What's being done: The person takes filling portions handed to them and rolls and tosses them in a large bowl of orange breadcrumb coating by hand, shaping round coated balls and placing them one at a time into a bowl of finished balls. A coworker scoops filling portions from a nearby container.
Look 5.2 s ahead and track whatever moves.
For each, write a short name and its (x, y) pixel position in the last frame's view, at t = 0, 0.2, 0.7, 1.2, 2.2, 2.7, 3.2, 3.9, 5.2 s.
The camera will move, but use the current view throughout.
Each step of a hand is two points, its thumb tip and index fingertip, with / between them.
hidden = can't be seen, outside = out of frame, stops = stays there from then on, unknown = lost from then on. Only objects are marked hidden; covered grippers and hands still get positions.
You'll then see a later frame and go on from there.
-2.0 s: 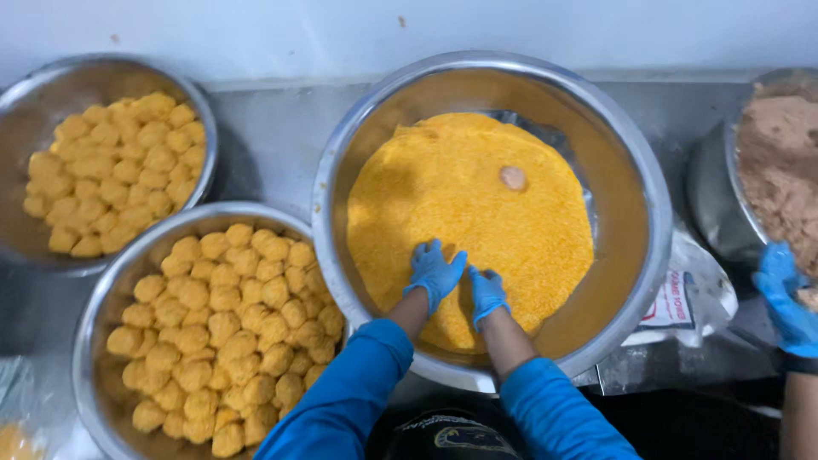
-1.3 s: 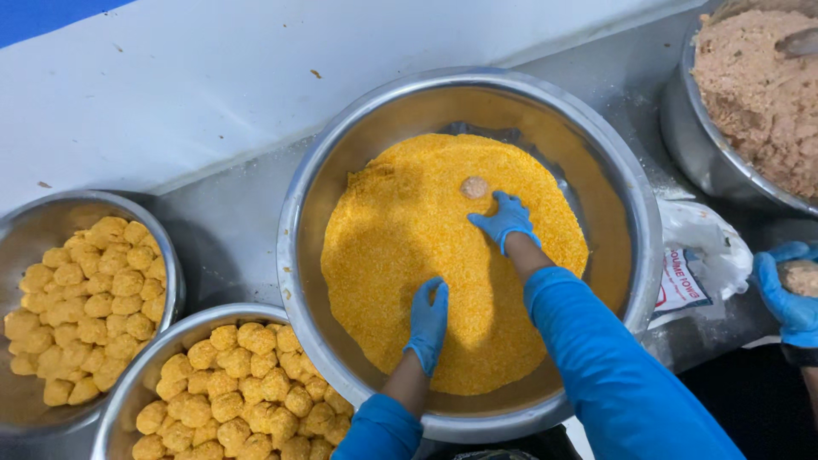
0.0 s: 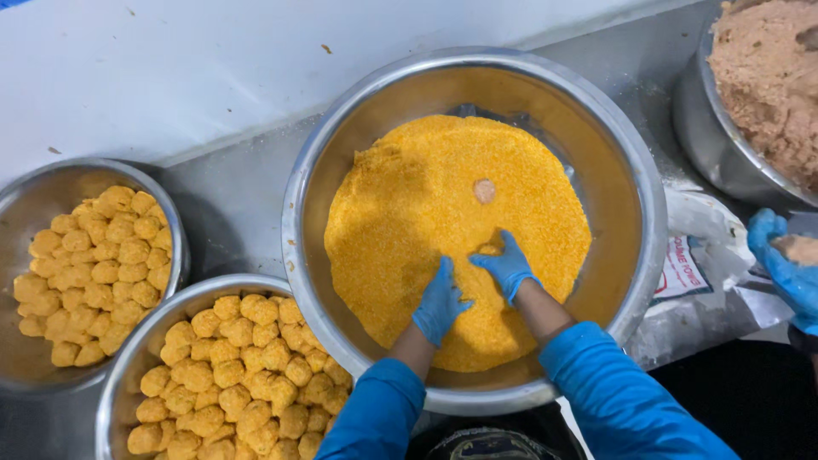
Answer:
breadcrumb-coated filling ball: (464, 255) (457, 287) (458, 288) (458, 289) (431, 298) (439, 289) (445, 296) (461, 298) (472, 302)
left hand: (443, 260)/(458, 263) (430, 253)/(466, 252) (433, 273)/(449, 262) (434, 261)/(458, 260) (404, 266)/(429, 263) (407, 269)/(432, 254) (429, 271)/(461, 265) (438, 276)/(453, 262) (450, 284)/(467, 279)
right hand: (469, 258)/(497, 224) (470, 260)/(483, 234) (472, 261)/(462, 263) (477, 265)/(461, 261) (464, 261)/(474, 256) (470, 259)/(449, 260) (455, 280)/(458, 265) (479, 269)/(456, 273) (500, 262)/(470, 269)

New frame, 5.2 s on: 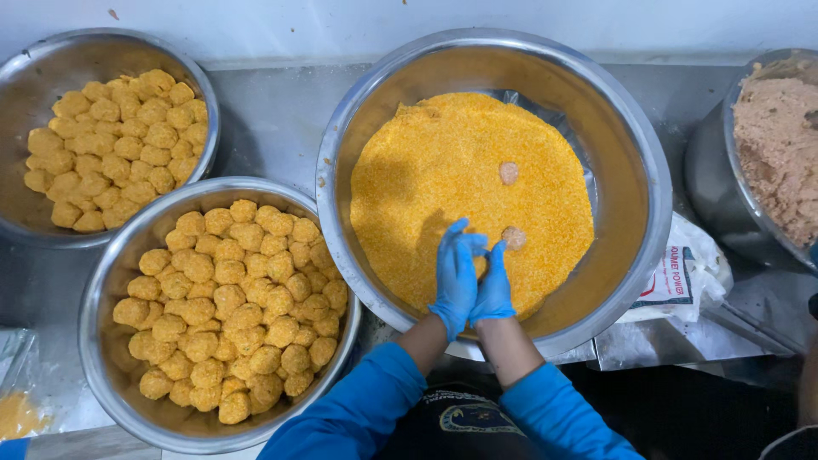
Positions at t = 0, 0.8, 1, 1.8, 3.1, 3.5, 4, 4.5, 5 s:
breadcrumb-coated filling ball: (479, 266) (477, 263) (434, 268) hidden hidden hidden hidden hidden hidden
breadcrumb-coated filling ball: (513, 238) (513, 238) (513, 238) (513, 238) hidden (444, 257) (460, 259) stops
left hand: (464, 245)/(477, 249) (477, 235)/(496, 236) (415, 237)/(436, 243) (432, 261)/(427, 251) (439, 244)/(466, 238) (422, 236)/(449, 235) (431, 238)/(459, 238) (446, 237)/(468, 245) (423, 240)/(451, 235)
right hand: (505, 245)/(476, 246) (473, 251)/(463, 248) (489, 241)/(474, 233) (471, 260)/(487, 251) (479, 241)/(473, 237) (456, 270)/(474, 254) (491, 239)/(471, 240) (481, 242)/(490, 238) (497, 239)/(480, 240)

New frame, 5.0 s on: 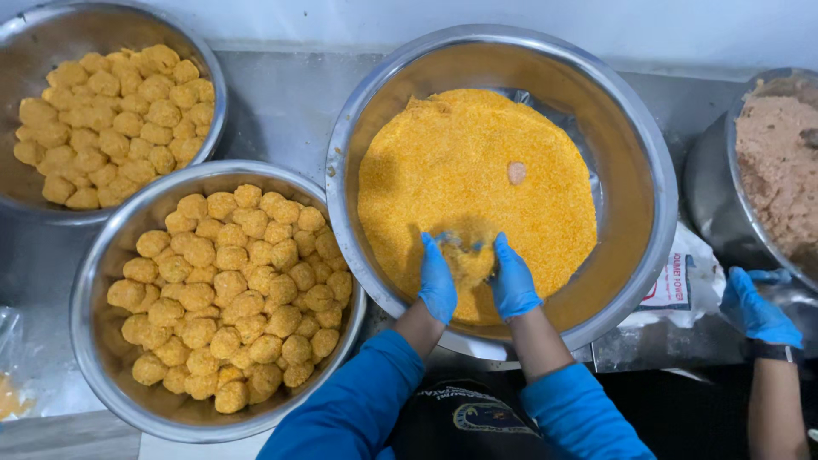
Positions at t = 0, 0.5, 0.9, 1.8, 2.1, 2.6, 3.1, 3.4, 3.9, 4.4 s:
breadcrumb-coated filling ball: (468, 259) (476, 252) (471, 264) (444, 256) (472, 252) (468, 255) (468, 261) (481, 264) (490, 260) (499, 256)
left hand: (426, 235)/(453, 232) (459, 238)/(483, 242) (452, 239)/(475, 239) (423, 244)/(449, 243) (428, 239)/(456, 232) (449, 239)/(475, 240) (448, 238)/(476, 241) (469, 253)/(480, 241) (471, 250)/(481, 238) (483, 233)/(485, 225)
right hand: (501, 238)/(482, 238) (499, 237)/(487, 234) (495, 237)/(474, 242) (465, 267)/(486, 253) (496, 231)/(471, 226) (486, 238)/(482, 231) (491, 241)/(481, 239) (495, 244)/(472, 250) (505, 241)/(477, 241) (518, 224)/(492, 227)

